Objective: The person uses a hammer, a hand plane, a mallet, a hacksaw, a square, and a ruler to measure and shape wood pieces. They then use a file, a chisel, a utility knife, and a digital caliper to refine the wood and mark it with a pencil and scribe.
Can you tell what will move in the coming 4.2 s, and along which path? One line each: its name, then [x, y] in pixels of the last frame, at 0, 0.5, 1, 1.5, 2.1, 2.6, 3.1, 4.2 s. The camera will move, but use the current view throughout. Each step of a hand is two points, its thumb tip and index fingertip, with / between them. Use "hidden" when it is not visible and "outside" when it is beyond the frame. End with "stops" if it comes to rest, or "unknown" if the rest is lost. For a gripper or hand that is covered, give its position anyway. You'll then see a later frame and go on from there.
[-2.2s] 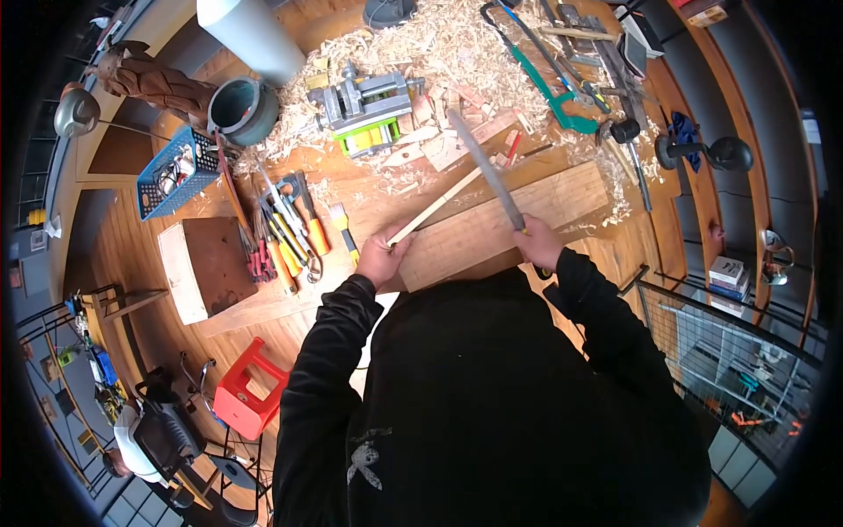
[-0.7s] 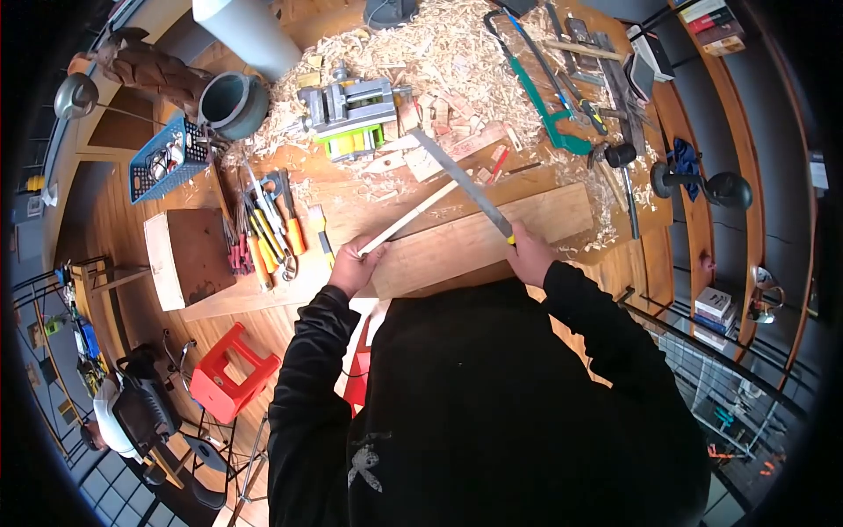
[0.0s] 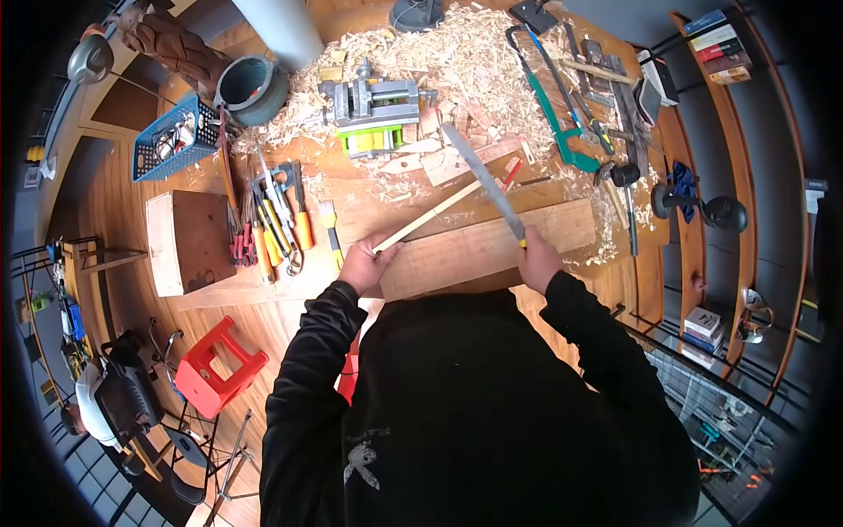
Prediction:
large file with black and yellow handle: [491, 188] [458, 216] [463, 209] [408, 249] [479, 197] [483, 196] [436, 229] [435, 229]
right hand: [520, 249]/[526, 241] [497, 265]/[501, 255] [501, 263]/[504, 257] [462, 280]/[464, 271] [518, 245]/[525, 234] [517, 244]/[523, 237] [484, 263]/[486, 256] [482, 265]/[484, 255]

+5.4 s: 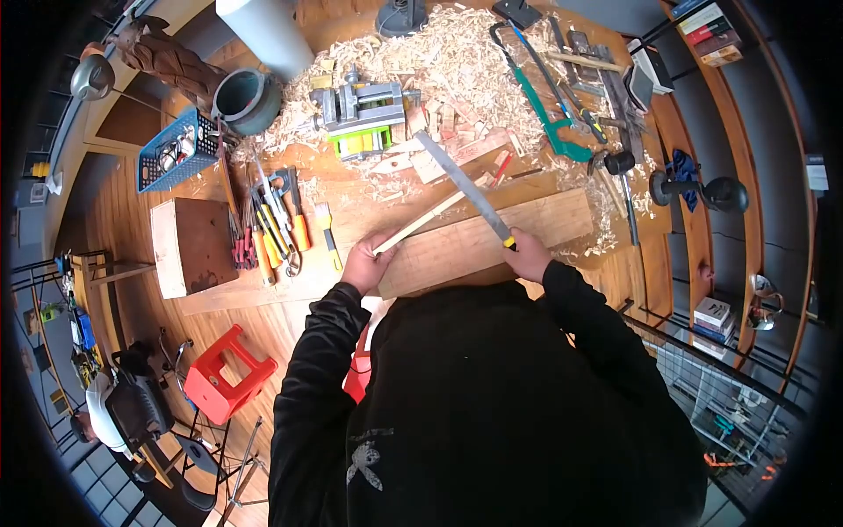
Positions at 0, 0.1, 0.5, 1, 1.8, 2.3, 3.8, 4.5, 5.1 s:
small wooden board with pencil grid: [431, 213] [430, 213] [430, 214] [430, 213] [418, 212] [468, 213] [524, 84] [480, 72] [480, 72]
large file with black and yellow handle: [476, 196] [473, 195] [474, 194] [477, 195] [488, 223] [502, 229] [489, 224] stops
left hand: [397, 247]/[399, 234] [397, 247]/[399, 235] [397, 248]/[399, 234] [398, 246]/[399, 233] [387, 253]/[385, 232] [408, 266]/[431, 226] [402, 261]/[382, 232] [338, 277]/[310, 266] [331, 252]/[324, 253]
right hand: [504, 251]/[509, 246] [504, 251]/[510, 245] [503, 250]/[510, 245] [507, 250]/[514, 246] [523, 250]/[533, 247] [526, 247]/[535, 235] [546, 93]/[537, 109] [504, 85]/[502, 97] [522, 179]/[520, 179]

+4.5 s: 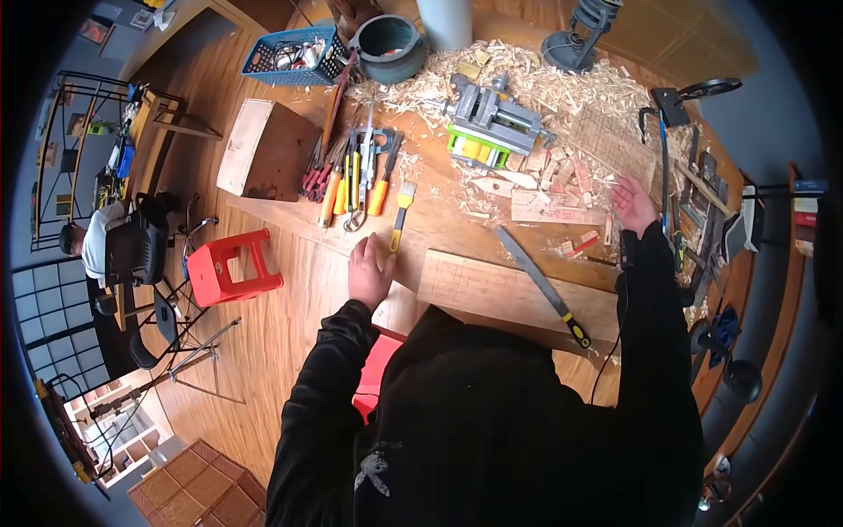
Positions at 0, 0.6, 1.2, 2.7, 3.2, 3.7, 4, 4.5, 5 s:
small yellow and black brush: [400, 216] [403, 209] [474, 254] [559, 305] [551, 291] [546, 285] [585, 326] [556, 303] [543, 301]
left hand: [391, 258]/[371, 234] [396, 231]/[389, 228] [451, 281]/[443, 279] [489, 236]/[499, 227] [482, 234]/[491, 229] [482, 235]/[492, 234] [489, 237]/[490, 238] [486, 241]/[485, 240] [491, 247]/[483, 255]
right hand: [628, 173]/[620, 182] [596, 266]/[594, 265] [519, 302]/[521, 283] [553, 297]/[556, 296] [550, 281]/[552, 282] [546, 278]/[545, 280] [587, 321]/[584, 321] [555, 297]/[552, 298] [541, 295]/[539, 296]

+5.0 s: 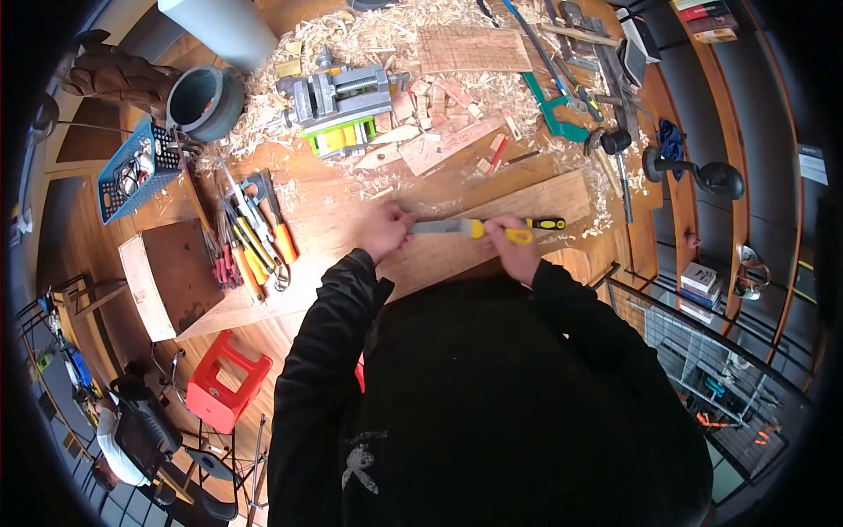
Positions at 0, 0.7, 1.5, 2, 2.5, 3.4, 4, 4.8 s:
large file with black and yellow handle: [472, 227] [491, 233] [481, 231] [480, 229] [474, 231] [484, 231] [474, 231] [483, 228]
small yellow and black brush: [494, 231] [539, 232] [491, 240] [530, 229] [513, 224] [445, 232] [473, 229] [540, 233]
left hand: [413, 214]/[411, 227] [424, 235]/[424, 239] [410, 238]/[414, 238] [406, 231]/[412, 238] [399, 221]/[410, 233] [399, 221]/[412, 230] stops
right hand: [488, 228]/[487, 229] [544, 215]/[537, 226] [492, 234]/[494, 235] [526, 224]/[526, 225] [508, 217]/[510, 218] [439, 228]/[438, 232] [467, 227]/[467, 227] [538, 230]/[539, 230]

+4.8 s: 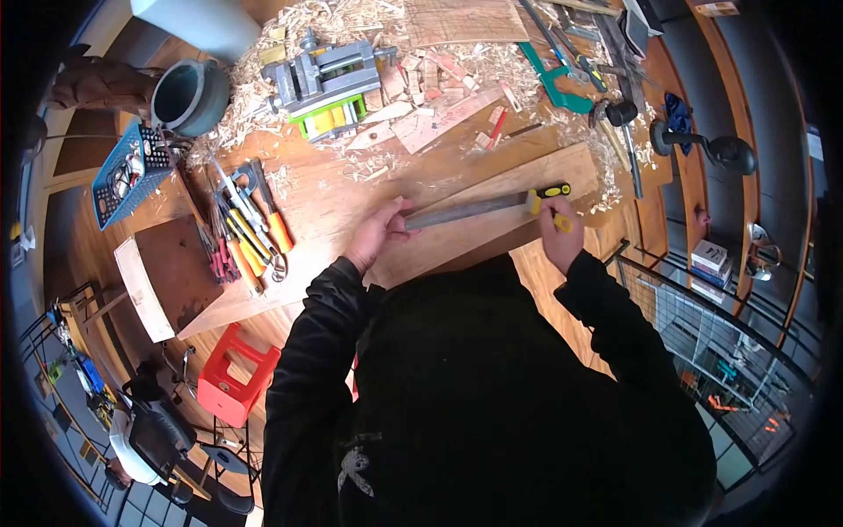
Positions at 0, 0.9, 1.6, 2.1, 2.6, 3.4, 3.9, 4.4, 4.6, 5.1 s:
large file with black and yellow handle: [483, 206] [493, 210] [515, 211] [503, 207] [502, 204] [502, 205] [502, 205] [494, 207] [492, 207] [480, 219]
small yellow and black brush: [545, 209] [543, 183] [380, 211] [562, 157] [621, 173] [604, 160] [600, 154] stops
left hand: [396, 199]/[413, 206] [418, 228]/[422, 220] [423, 245]/[424, 228] [420, 230]/[422, 223] [416, 223]/[418, 221] [416, 224]/[417, 221] [414, 226]/[415, 222] [408, 228]/[408, 225] [409, 230]/[411, 228] [393, 231]/[398, 230]
right hand: [544, 206]/[544, 206] [535, 188]/[534, 180] [392, 224]/[371, 211] [555, 183]/[557, 160] [619, 182]/[622, 177] [604, 165]/[605, 162] [616, 158]/[618, 143] [588, 176]/[591, 163] [558, 198]/[556, 181] [543, 210]/[539, 195]

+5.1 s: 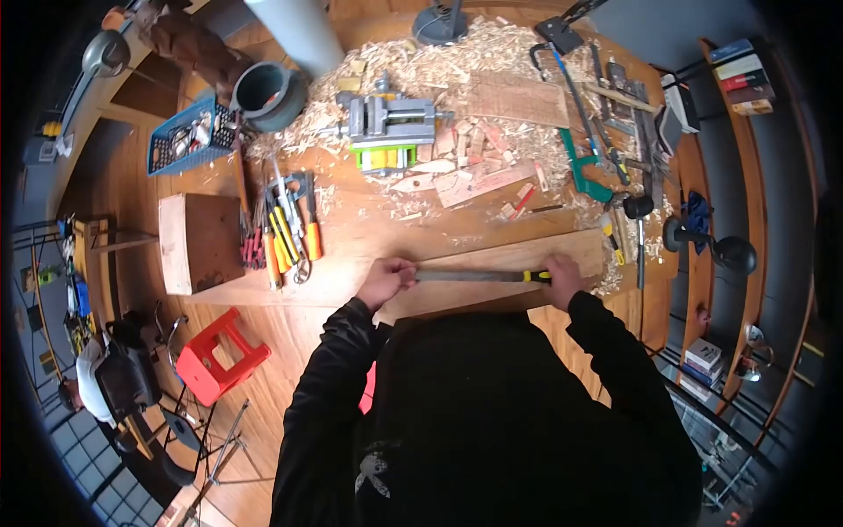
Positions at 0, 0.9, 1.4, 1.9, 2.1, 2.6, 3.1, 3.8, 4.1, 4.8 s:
large file with black and yellow handle: [489, 277] [614, 179] [609, 136] [606, 124] [608, 125] [605, 124] [603, 133] stops
left hand: [413, 269]/[416, 269] [448, 254]/[448, 251] [466, 251]/[464, 250] [484, 247]/[482, 249] [489, 246]/[488, 248] [491, 247]/[490, 250] [483, 253]/[483, 254] [310, 251]/[300, 258] [304, 251]/[291, 254] [306, 253]/[289, 247]
right hand: [547, 283]/[546, 268] [610, 230]/[613, 232] [610, 187]/[612, 189] [608, 168]/[614, 168] [610, 171]/[613, 170] [606, 163]/[611, 150] [608, 166]/[612, 152] [584, 230]/[586, 223] [551, 257]/[551, 255] [524, 276]/[525, 274]

